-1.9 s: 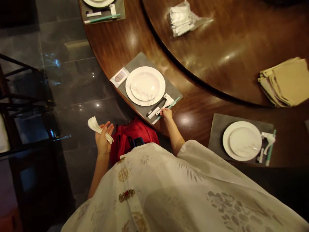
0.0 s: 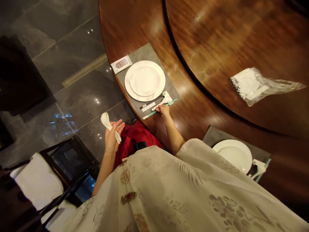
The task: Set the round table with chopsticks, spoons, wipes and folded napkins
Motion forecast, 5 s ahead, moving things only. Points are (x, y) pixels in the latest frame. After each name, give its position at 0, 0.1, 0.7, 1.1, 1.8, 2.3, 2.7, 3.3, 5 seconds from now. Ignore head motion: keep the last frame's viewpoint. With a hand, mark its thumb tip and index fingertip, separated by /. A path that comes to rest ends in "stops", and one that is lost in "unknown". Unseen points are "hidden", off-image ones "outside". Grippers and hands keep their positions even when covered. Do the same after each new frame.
bunch of white ceramic spoons: (109, 125) (107, 116) (84, 84) (61, 53) outside outside outside hidden hidden
white ceramic spoon: hidden hidden hidden (63, 31) outside outside outside hidden hidden
left hand: (116, 124)/(115, 124) (115, 116)/(114, 116) (88, 84)/(92, 84) (64, 51)/(72, 53) outside outside outside outside outside
right hand: (158, 107)/(157, 107) (158, 106)/(157, 106) (84, 89)/(87, 93) (79, 54)/(80, 58) outside outside outside outside outside

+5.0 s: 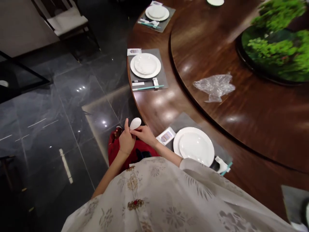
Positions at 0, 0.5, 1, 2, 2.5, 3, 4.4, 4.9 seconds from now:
white ceramic spoon: (135, 124) (146, 85) (151, 67) (150, 36) hidden hidden hidden hidden
large wooden lazy Susan: (266, 64) (266, 64) (266, 64) (266, 64) outside outside outside (258, 2)
left hand: (132, 131)/(127, 120) (107, 87)/(107, 78) (109, 48)/(111, 44) (116, 4)/(118, 8) unknown

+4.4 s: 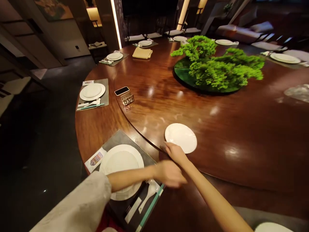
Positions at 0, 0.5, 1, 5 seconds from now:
large wooden lazy Susan: (212, 81) (209, 85) (205, 85) hidden
left hand: (169, 166)/(171, 161) (143, 125)/(142, 120) (135, 118)/(132, 113) unknown
right hand: (165, 148)/(162, 144) (208, 168)/(210, 169) (226, 164)/(223, 158) unknown

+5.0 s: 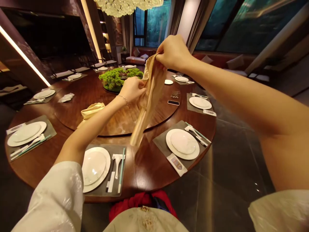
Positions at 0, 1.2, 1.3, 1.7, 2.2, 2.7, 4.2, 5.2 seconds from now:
gold satin napkin: (150, 93) (140, 75) (138, 76) (133, 97) (132, 113) (132, 114) (132, 118) (130, 115)
left hand: (148, 86)/(143, 88) (112, 51)/(105, 46) (111, 51)/(104, 43) (119, 79)/(118, 80) (126, 119)/(125, 121) (127, 129)/(125, 130) (118, 128)/(117, 130) (116, 133)/(119, 133)

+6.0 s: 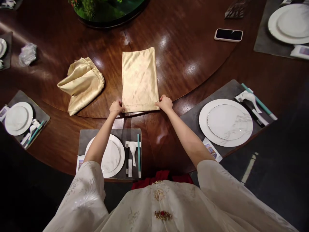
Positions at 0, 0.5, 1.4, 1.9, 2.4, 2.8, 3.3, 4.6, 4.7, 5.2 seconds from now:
gold satin napkin: (140, 81) (139, 80) (139, 84) (139, 86) (139, 86) (139, 85) (139, 94) stops
left hand: (124, 109)/(122, 105) (128, 106)/(123, 106) (133, 116)/(132, 107) (126, 109)/(123, 108) (129, 106)/(124, 102) (126, 102)/(123, 101) (127, 110)/(127, 106) (127, 108)/(125, 105) (126, 107)/(124, 105) (146, 109)/(147, 100)
right hand: (156, 105)/(159, 101) (158, 99)/(159, 99) (157, 111)/(156, 102) (159, 100)/(160, 100) (158, 98)/(157, 97) (158, 92)/(159, 96) (159, 106)/(155, 103) (156, 99)/(157, 97) (156, 98)/(157, 98) (151, 99)/(153, 99)

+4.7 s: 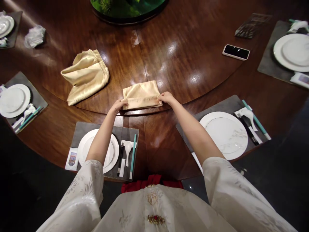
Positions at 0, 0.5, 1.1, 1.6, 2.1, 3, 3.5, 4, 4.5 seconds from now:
gold satin napkin: (142, 95) (142, 95) (145, 95) (146, 94) (146, 94) (140, 103) (138, 101) (136, 100) (150, 106)
left hand: (128, 105)/(126, 103) (148, 110)/(149, 101) (136, 93)/(141, 91) (136, 94)/(140, 92) (144, 97)/(140, 93) (137, 105)/(136, 102) (134, 106)/(137, 105) (135, 117)/(139, 108) (152, 110)/(148, 104)
right hand: (158, 101)/(160, 100) (153, 101)/(156, 101) (145, 103)/(145, 103) (145, 104)/(146, 103) (152, 103)/(152, 93) (144, 105)/(143, 104) (142, 97)/(146, 98) (137, 101)/(137, 98) (153, 108)/(153, 94)

